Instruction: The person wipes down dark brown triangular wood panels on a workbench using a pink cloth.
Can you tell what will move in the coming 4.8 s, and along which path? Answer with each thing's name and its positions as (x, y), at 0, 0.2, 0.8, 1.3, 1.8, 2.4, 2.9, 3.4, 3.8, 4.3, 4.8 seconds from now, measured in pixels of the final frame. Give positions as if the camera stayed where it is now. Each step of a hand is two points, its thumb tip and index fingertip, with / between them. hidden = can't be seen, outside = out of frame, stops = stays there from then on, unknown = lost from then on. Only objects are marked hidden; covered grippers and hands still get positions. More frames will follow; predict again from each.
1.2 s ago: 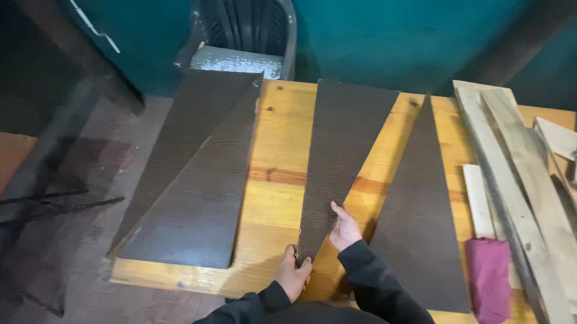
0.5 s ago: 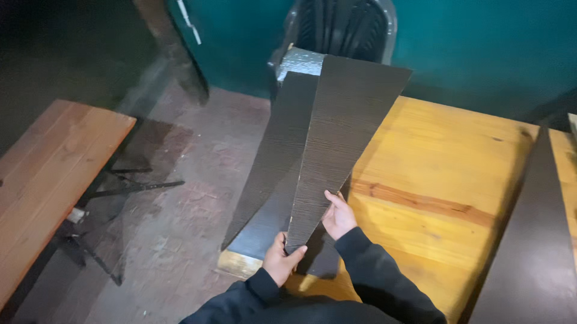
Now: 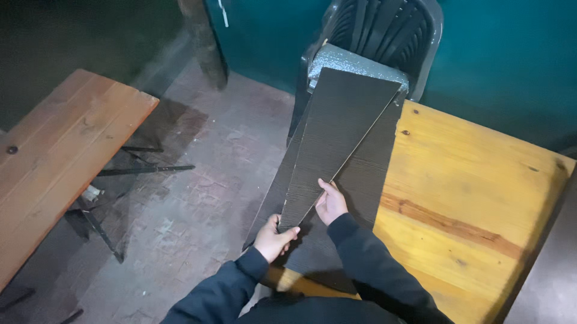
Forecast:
dark brown triangular panel with sharp tip: (554, 283) (554, 283) (554, 283) (554, 283) (554, 283) (554, 283) (554, 283) (554, 283) (563, 319) (543, 312) (493, 281)
left hand: (296, 229)/(286, 225) (285, 227)/(275, 217) (272, 222)/(261, 202) (272, 220)/(261, 198) (273, 226)/(260, 197) (356, 255)/(361, 237) outside/(461, 314) outside/(477, 304) outside/(488, 314) (490, 313)/(471, 309) (418, 286)/(410, 283)
right hand: (320, 183)/(331, 188) (314, 178)/(318, 178) (324, 198)/(322, 199) (324, 203)/(321, 202) (331, 206)/(327, 203) (393, 244)/(390, 244) (511, 312)/(505, 312) outside outside outside (528, 317)/(511, 316)

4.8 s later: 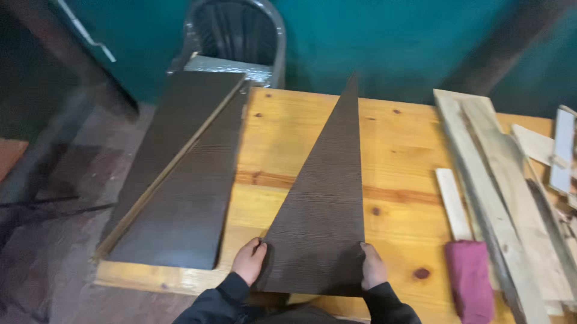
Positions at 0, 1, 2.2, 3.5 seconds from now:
dark brown triangular panel with sharp tip: (323, 221) (199, 201) (178, 195) (193, 206)
left hand: (264, 244)/(265, 245) (137, 233)/(139, 220) (147, 240)/(149, 222) (320, 299)/(325, 287)
right hand: (363, 244)/(356, 248) (252, 249)/(256, 223) (235, 228)/(238, 217) (380, 300)/(377, 296)

